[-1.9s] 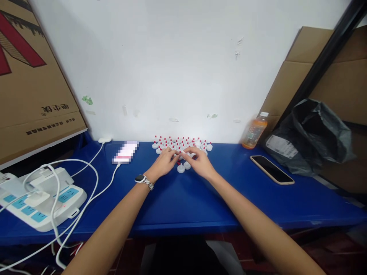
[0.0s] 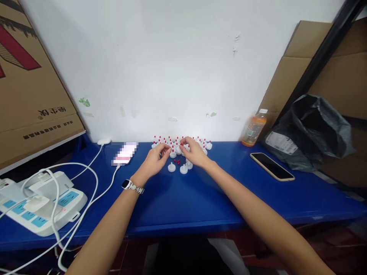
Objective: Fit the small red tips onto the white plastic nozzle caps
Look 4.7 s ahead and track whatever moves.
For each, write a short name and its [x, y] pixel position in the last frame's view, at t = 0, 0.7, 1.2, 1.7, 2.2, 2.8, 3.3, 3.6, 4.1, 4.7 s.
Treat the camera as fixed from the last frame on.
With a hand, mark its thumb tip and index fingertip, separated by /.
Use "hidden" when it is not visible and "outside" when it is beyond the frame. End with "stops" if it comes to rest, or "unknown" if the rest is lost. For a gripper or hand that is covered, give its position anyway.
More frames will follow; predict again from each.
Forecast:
left hand: [172, 150]/[172, 152] [170, 140]/[170, 150] [171, 153]/[171, 155] [174, 158]/[175, 160] [176, 164]/[174, 165] [172, 157]/[171, 159] [171, 151]/[171, 153] [179, 152]/[176, 157] [176, 152]/[175, 158] [162, 149]/[162, 154]
right hand: [181, 147]/[180, 146] [188, 150]/[187, 150] [184, 152]/[184, 153] [179, 153]/[178, 152] [184, 168]/[183, 168] [182, 151]/[181, 152] [174, 148]/[174, 147] [179, 156]/[177, 154] [186, 147]/[186, 145] [171, 155]/[170, 157]

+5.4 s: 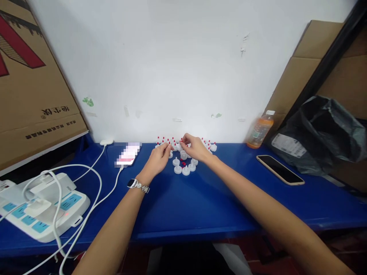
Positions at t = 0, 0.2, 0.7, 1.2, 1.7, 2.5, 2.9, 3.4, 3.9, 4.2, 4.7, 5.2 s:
left hand: [173, 146]/[174, 152] [186, 148]/[182, 154] [178, 145]/[177, 155] [175, 152]/[175, 156] [177, 153]/[176, 156] [178, 151]/[177, 149] [191, 146]/[188, 148] [190, 145]/[190, 153] [187, 145]/[186, 155] [190, 148]/[187, 159] [178, 142]/[178, 152] [186, 158]/[187, 159]
right hand: [181, 144]/[181, 145] [186, 151]/[184, 149] [196, 146]/[194, 144] [178, 148]/[177, 150] [184, 155]/[183, 155] [190, 151]/[191, 152] [195, 148]/[192, 145] [194, 150]/[190, 145] [190, 152]/[187, 149] [191, 156]/[190, 155] [198, 151]/[196, 150] [192, 149]/[191, 149]

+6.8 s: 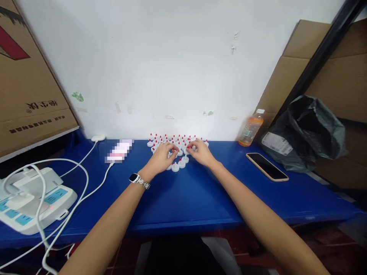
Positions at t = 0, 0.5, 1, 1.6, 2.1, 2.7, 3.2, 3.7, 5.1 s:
left hand: [178, 152]/[179, 153] [179, 148]/[179, 154] [176, 153]/[175, 157] [181, 155]/[180, 160] [179, 150]/[179, 155] [177, 150]/[178, 154] [170, 141]/[170, 152] [160, 143]/[162, 149] [173, 148]/[172, 150]
right hand: [188, 149]/[187, 150] [180, 151]/[177, 149] [189, 149]/[189, 147] [190, 148]/[190, 148] [190, 142]/[188, 141] [179, 153]/[177, 146] [190, 145]/[187, 142] [174, 145]/[173, 146] [179, 148]/[177, 144]

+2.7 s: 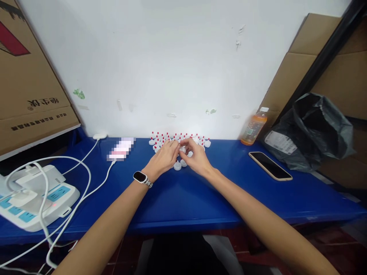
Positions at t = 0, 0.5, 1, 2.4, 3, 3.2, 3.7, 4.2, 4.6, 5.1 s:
left hand: [180, 148]/[180, 152] [173, 140]/[172, 150] [162, 141]/[165, 147] [176, 146]/[175, 148] [178, 141]/[181, 149] [172, 137]/[173, 148] [175, 149]/[175, 152] [160, 145]/[160, 148] stops
right hand: [182, 151]/[180, 145] [193, 143]/[190, 140] [177, 144]/[176, 144] [181, 146]/[180, 142] [182, 147]/[174, 141] [187, 144]/[179, 140] [178, 141]/[177, 140] [173, 145]/[172, 144] [170, 145]/[167, 145] [173, 145]/[172, 145]

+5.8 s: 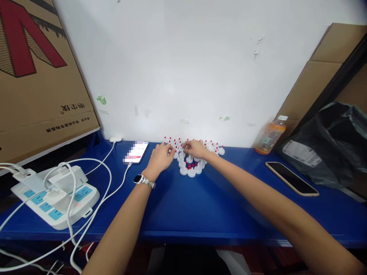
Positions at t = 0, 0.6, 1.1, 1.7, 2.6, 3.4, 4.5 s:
left hand: [174, 150]/[172, 153] [169, 149]/[169, 152] [195, 154]/[194, 158] [194, 161]/[191, 160] [177, 159]/[175, 156] [196, 152]/[194, 157] [196, 157]/[195, 162]
right hand: [186, 151]/[184, 150] [176, 149]/[176, 148] [196, 157]/[194, 154] [197, 150]/[195, 148] [174, 154]/[175, 153] [196, 146]/[196, 154] [208, 167]/[206, 165]

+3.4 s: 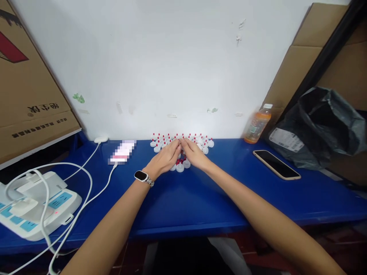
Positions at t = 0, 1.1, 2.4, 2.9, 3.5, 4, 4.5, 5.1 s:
left hand: [180, 147]/[180, 152] [183, 152]/[182, 157] [183, 146]/[183, 153] [180, 154]/[179, 157] [177, 154]/[176, 157] [179, 154]/[177, 158] [179, 154]/[177, 158] [182, 155]/[179, 159]
right hand: [180, 140]/[182, 149] [194, 161]/[194, 159] [185, 150]/[181, 146] [190, 144]/[189, 143] [182, 154]/[184, 154] [186, 147]/[186, 151] [185, 146]/[187, 148] [192, 159]/[191, 159]

